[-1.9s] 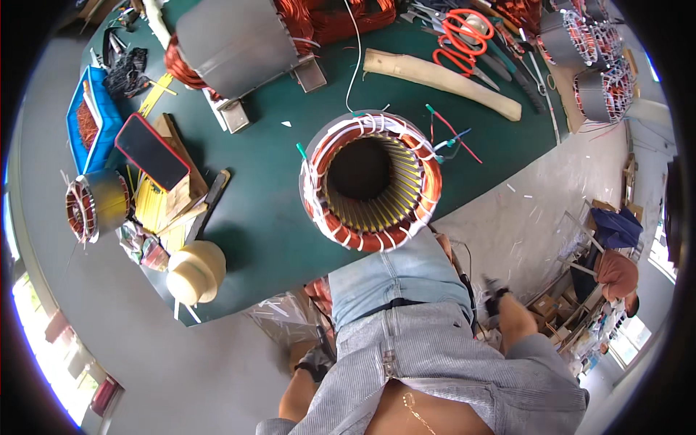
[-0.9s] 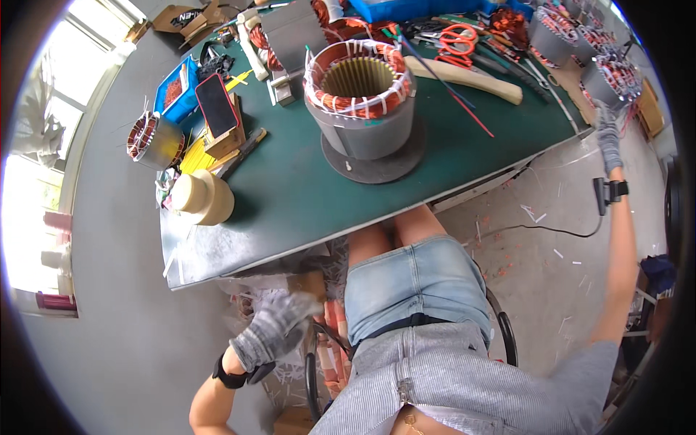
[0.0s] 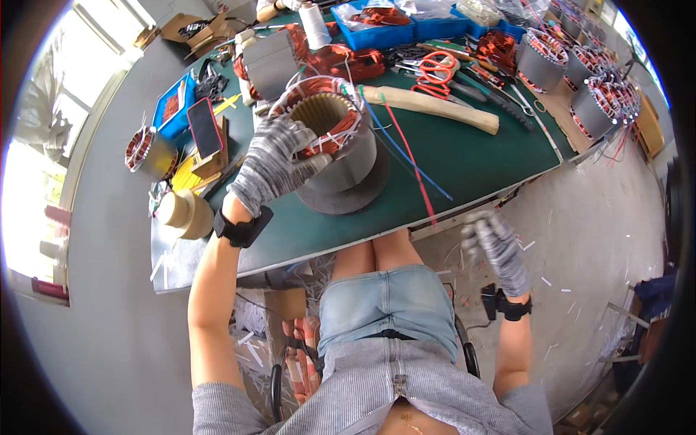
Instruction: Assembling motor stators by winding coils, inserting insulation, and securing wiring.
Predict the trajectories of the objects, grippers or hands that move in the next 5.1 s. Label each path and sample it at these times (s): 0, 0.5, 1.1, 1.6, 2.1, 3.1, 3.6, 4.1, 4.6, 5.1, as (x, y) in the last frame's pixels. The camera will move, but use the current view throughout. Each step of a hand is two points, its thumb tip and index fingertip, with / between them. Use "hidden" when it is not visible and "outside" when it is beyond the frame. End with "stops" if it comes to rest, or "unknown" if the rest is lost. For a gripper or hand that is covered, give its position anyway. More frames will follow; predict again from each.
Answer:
motor stator with copper windings and lead wires: (326, 133) (325, 136) (319, 142) (299, 113) (317, 132) stops
white lacing cord: (457, 248) (430, 175) (392, 229) (353, 200) (429, 221) (365, 171) (360, 183) (355, 221) (360, 212) (350, 164)
left hand: (320, 161)/(310, 139) (317, 175)/(312, 146) (299, 127)/(320, 122) (349, 178)/(318, 111) (335, 159)/(341, 137) (341, 192)/(345, 178) (339, 190)/(340, 173) (347, 190)/(344, 176) (336, 169)/(337, 160) (357, 197)/(355, 180)
right hand: (480, 220)/(470, 221) (406, 132)/(399, 124) (361, 175)/(366, 171) (353, 156)/(338, 126) (559, 330)/(555, 326) (382, 167)/(361, 178) (362, 192)/(350, 202) (347, 176)/(337, 166) (355, 168)/(339, 147) (371, 185)/(368, 178)

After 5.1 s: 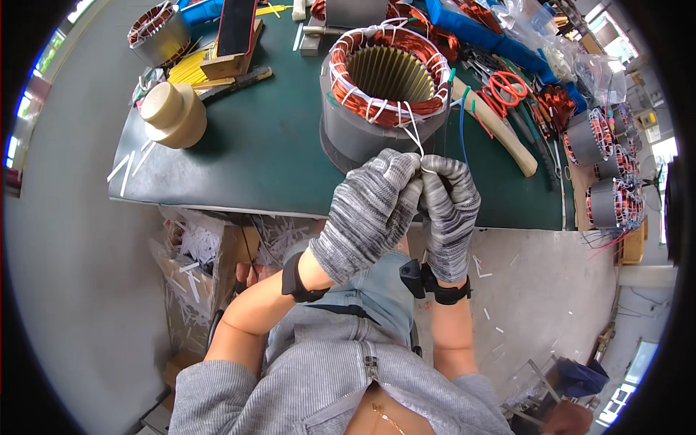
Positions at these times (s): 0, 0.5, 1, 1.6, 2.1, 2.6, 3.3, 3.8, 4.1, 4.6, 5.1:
motor stator with copper windings and lead wires: (385, 92) (385, 92) (390, 82) (384, 79) (391, 84) (389, 85) (393, 89) (389, 85) (402, 94) (390, 92) (393, 93)
white lacing cord: (416, 144) (412, 195) (399, 183) (411, 196) (374, 214) (416, 187) (400, 209) (408, 210) (403, 201) (368, 216) (397, 190)
left hand: (410, 184)/(417, 165) (386, 124)/(389, 107) (404, 127)/(406, 107) (389, 127)/(399, 104) (396, 134)/(404, 109) (394, 147)/(399, 107) (389, 132)/(396, 109) (407, 145)/(399, 120) (387, 126)/(397, 104) (380, 129)/(374, 129) (367, 128)/(367, 126)
right hand: (426, 177)/(426, 168) (429, 236)/(429, 226) (425, 191)/(410, 191) (454, 167)/(430, 153) (429, 157)/(417, 151) (429, 221)/(433, 196) (425, 139)/(435, 133) (415, 140)/(438, 138) (495, 233)/(497, 213) (509, 243)/(520, 243) (533, 211)/(552, 203)

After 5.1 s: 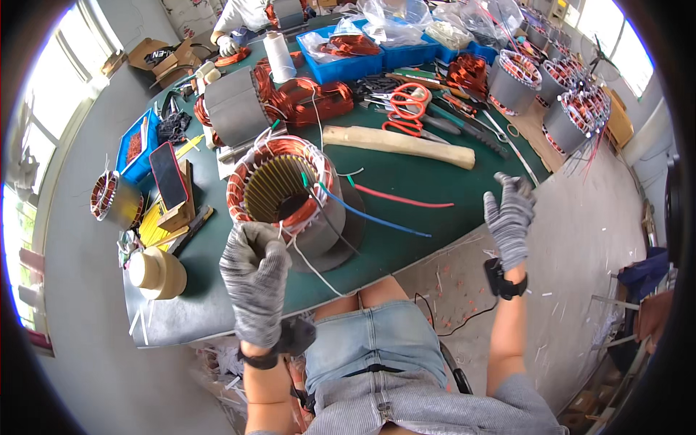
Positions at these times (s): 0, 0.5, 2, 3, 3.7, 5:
motor stator with copper windings and lead wires: (286, 196) (283, 193) (279, 191) (291, 199) (289, 202) (283, 210)
small black insulation sleeve: hidden hidden hidden (394, 171) hidden (266, 215)
left hand: (277, 241)/(274, 241) (295, 252)/(281, 249) (296, 233)/(289, 195) (308, 206)/(315, 186) (314, 209)/(313, 190) (248, 245)/(241, 237)
right hand: (492, 193)/(505, 172) (366, 95)/(356, 90) (386, 110)/(390, 107) (407, 151)/(406, 132) (371, 205)/(368, 193) (347, 232)/(343, 225)

